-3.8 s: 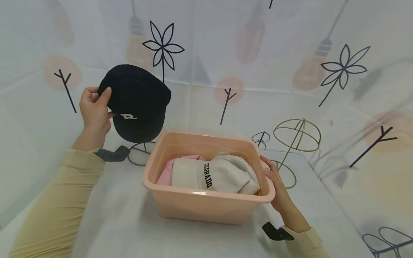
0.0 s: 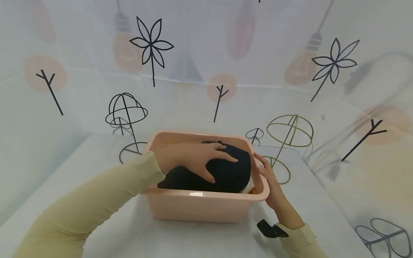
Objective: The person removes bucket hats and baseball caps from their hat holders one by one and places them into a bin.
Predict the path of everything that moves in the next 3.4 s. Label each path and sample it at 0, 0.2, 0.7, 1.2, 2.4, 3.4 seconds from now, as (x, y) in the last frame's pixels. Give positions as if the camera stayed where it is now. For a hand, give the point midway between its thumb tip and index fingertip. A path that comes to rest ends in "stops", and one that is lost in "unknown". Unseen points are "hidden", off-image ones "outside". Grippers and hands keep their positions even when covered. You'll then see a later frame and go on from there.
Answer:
black baseball cap: (219, 171) (224, 172) (228, 176) (228, 177) (214, 172) (214, 172)
left hand: (231, 172) (234, 177) (236, 186) (235, 185) (212, 154) (164, 141)

